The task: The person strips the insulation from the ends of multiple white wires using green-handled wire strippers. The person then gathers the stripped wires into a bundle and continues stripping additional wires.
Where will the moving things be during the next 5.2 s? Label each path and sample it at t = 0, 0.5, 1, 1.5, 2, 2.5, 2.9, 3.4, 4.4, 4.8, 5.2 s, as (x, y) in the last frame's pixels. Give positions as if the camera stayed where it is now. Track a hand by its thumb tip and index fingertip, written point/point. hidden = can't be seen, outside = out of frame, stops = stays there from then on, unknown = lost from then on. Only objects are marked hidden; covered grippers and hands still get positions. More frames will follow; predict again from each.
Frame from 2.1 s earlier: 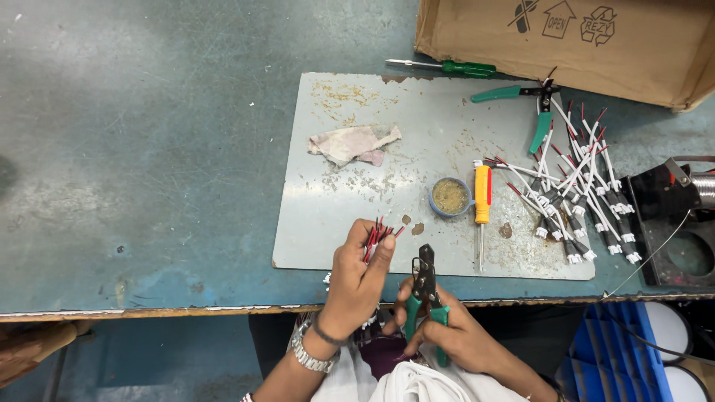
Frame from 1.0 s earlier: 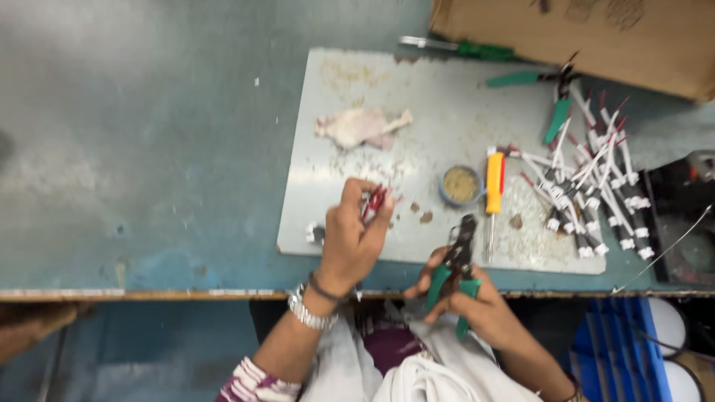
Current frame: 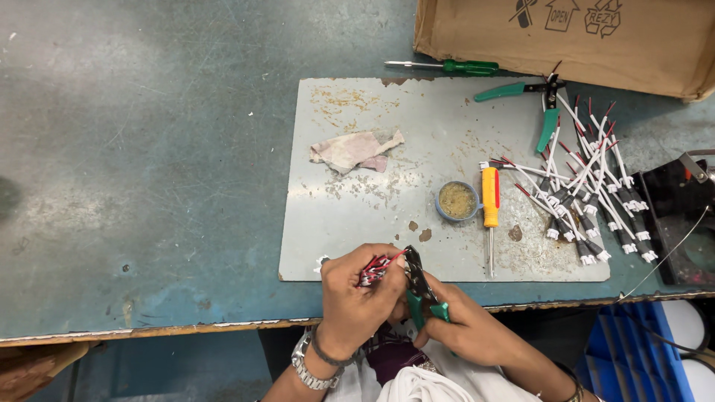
green-handled wire stripper: (421, 290) (426, 291) (427, 292) (418, 300) (430, 292) (425, 295) (428, 295) (430, 294) (432, 288) (445, 281) (439, 282)
bundle of white wires with red tips: (371, 274) (375, 275) (376, 277) (362, 281) (370, 270) (376, 284) (378, 289) (384, 292) (371, 282) (341, 201) (304, 129)
left hand: (399, 260)/(398, 255) (406, 263)/(403, 257) (407, 266)/(407, 259) (398, 267)/(403, 266) (395, 258)/(395, 252) (405, 271)/(405, 265) (406, 273)/(405, 265) (413, 278)/(404, 269) (395, 244)/(408, 241) (341, 147)/(360, 152) (311, 72)/(318, 69)
right hand: (426, 324)/(396, 281) (432, 324)/(404, 265) (436, 324)/(402, 269) (424, 335)/(397, 306) (434, 332)/(407, 294) (433, 330)/(400, 282) (431, 330)/(405, 264) (431, 327)/(407, 264) (435, 323)/(408, 290) (441, 313)/(417, 278) (436, 309)/(414, 277)

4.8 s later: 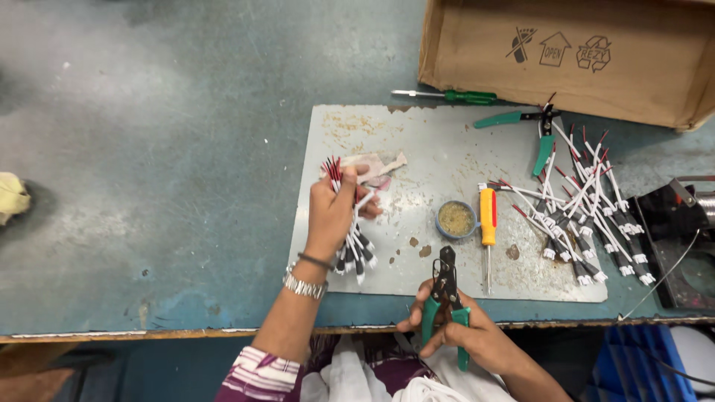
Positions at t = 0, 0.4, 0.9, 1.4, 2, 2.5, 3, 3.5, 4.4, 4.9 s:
green-handled wire stripper: (446, 299) (448, 301) (438, 287) (397, 308) (387, 291) (402, 295) (422, 286) (360, 275) (223, 249) (223, 249)
bundle of white wires with red tips: (347, 218) (316, 151) (314, 211) (372, 291) (375, 267) (364, 293) (368, 295) (343, 317) (338, 297) (342, 268)
white wire with connector: hidden (342, 170) (355, 204) stops
left hand: (349, 168)/(367, 173) (324, 101)/(331, 98) (283, 147)/(316, 150) (367, 249)/(374, 239) (377, 241)/(391, 240) (374, 258)/(377, 250) (375, 261)/(380, 261) (350, 281)/(353, 285) (346, 265)/(349, 249) (331, 235)/(347, 236)
right hand: (442, 331)/(419, 296) (437, 327)/(416, 294) (428, 301)/(423, 267) (389, 342)/(394, 292) (385, 307)/(398, 257) (427, 297)/(419, 267) (428, 295)/(427, 272) (362, 283)/(349, 249) (348, 259)/(347, 255) (372, 233)/(373, 235)

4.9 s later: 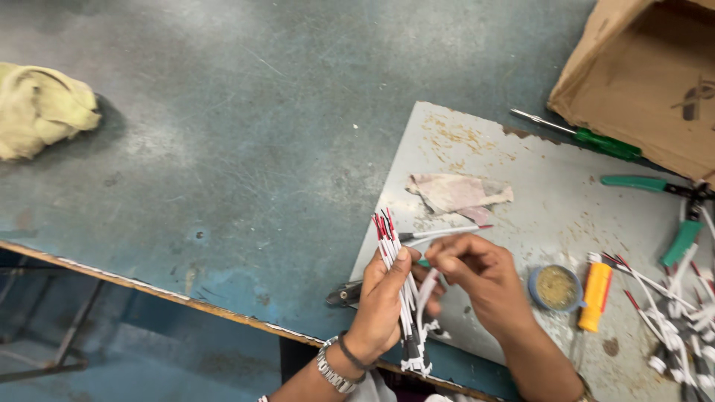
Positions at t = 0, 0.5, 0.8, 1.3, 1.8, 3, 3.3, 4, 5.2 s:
bundle of white wires with red tips: (402, 290) (381, 268) (383, 273) (391, 264) (396, 262) (393, 269) (410, 290) (401, 293) (398, 294)
pair of white wires with connectors: (426, 293) (476, 314) (468, 256) (451, 258) stops
left hand: (401, 252)/(416, 256) (376, 235)/(395, 241) (380, 242)/(398, 242) (401, 245)/(412, 236) (398, 243)/(412, 229) (398, 255)/(414, 248) (418, 276)/(429, 267) (418, 280)/(424, 267) (411, 276)/(428, 269)
right hand: (446, 263)/(445, 265) (469, 268)/(464, 270) (488, 205)/(490, 192) (400, 341)/(411, 240) (391, 334)/(407, 236) (416, 313)/(407, 256) (437, 270)/(429, 265) (429, 269)/(427, 273) (429, 268)/(429, 269)

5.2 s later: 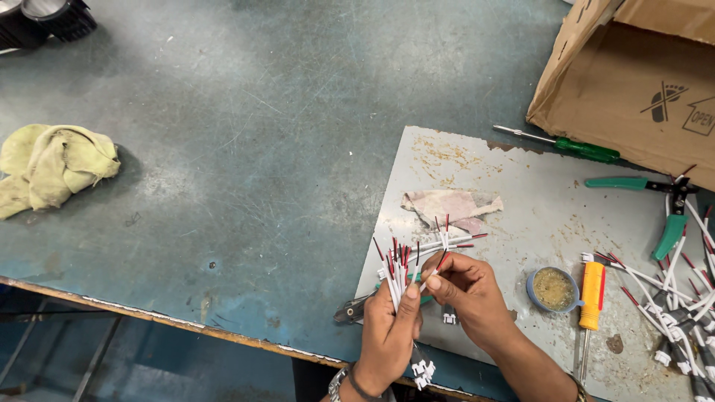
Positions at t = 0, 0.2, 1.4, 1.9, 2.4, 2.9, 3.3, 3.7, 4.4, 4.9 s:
bundle of white wires with red tips: (402, 307) (402, 306) (390, 309) (425, 314) (422, 324) (410, 325) (403, 330) (402, 337) (414, 297) (416, 298)
left hand: (412, 288)/(429, 281) (413, 287)/(430, 281) (389, 284)/(409, 300) (437, 304)/(444, 311) (433, 313)/(446, 328) (406, 303)/(425, 336) (396, 302)/(410, 348) (397, 308)/(410, 357) (427, 293)/(413, 301) (426, 297)/(410, 298)
right hand: (430, 280)/(430, 281) (429, 280)/(429, 282) (436, 247)/(440, 245) (433, 269)/(427, 260) (439, 281)/(436, 281) (433, 288)/(429, 282) (426, 290)/(423, 285) (426, 292)/(425, 291) (441, 311)/(448, 303) (426, 295)/(431, 284)

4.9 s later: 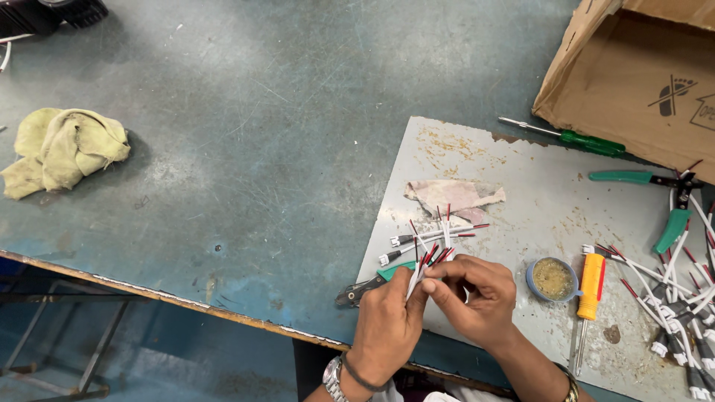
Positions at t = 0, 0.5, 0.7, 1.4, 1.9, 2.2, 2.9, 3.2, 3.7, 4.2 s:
bundle of white wires with red tips: (417, 285) (415, 282) (418, 287) (411, 293) (405, 307) (393, 308) (328, 311) (392, 299) (377, 302) (366, 316)
white wire with connector: hidden hidden hidden hidden hidden (415, 298) (423, 315) (425, 309) (428, 292) (453, 267)
left hand: (426, 284)/(410, 285) (426, 282)/(416, 276) (428, 285)/(416, 279) (423, 288)/(426, 282) (387, 261)/(408, 282) (379, 264)/(399, 285) (359, 307)/(363, 305) (432, 311)/(413, 288) (412, 297)/(401, 303) (391, 318)/(399, 295)
right hand: (427, 282)/(431, 272) (428, 275)/(426, 259) (429, 276)/(423, 257) (433, 273)/(424, 267) (425, 290)/(419, 282) (432, 265)/(429, 266) (434, 271)/(426, 268) (435, 264)/(430, 261) (444, 250)/(436, 246) (445, 228)/(447, 208)

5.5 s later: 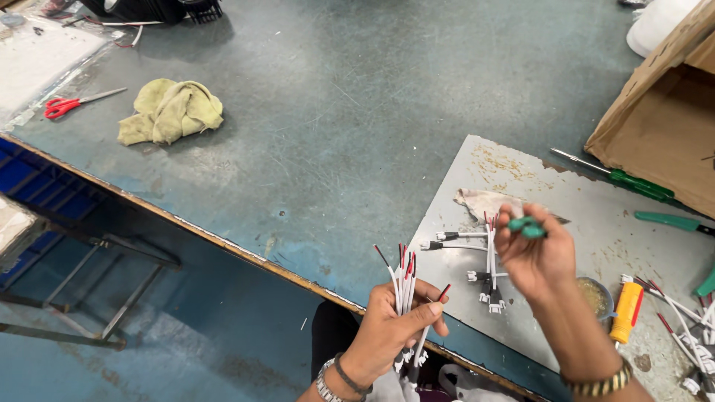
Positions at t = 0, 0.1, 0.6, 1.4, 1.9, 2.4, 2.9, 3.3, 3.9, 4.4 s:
green-handled wire stripper: (527, 227) (531, 239) (515, 310) (499, 344) (497, 356) (500, 354) (499, 347) (496, 346) (489, 355) (486, 352)
bundle of white wires with red tips: (407, 305) (407, 305) (414, 301) (430, 313) (457, 307) (458, 313) (460, 306) (460, 307) (439, 303) (454, 312)
left hand: (437, 304)/(442, 305) (438, 305)/(443, 303) (445, 299)/(445, 302) (462, 324)/(460, 326) (488, 317)/(490, 317) (490, 318)/(486, 321) (489, 313)/(479, 317) (485, 313)/(476, 315) (480, 308)/(486, 313) (478, 312)/(478, 305)
right hand: (534, 207)/(528, 209) (525, 224)/(521, 217) (485, 324)/(495, 289) (477, 381)/(476, 317) (477, 400)/(483, 323) (478, 392)/(482, 313) (479, 374)/(477, 307) (480, 373)/(475, 319) (474, 392)/(459, 342) (478, 397)/(475, 317)

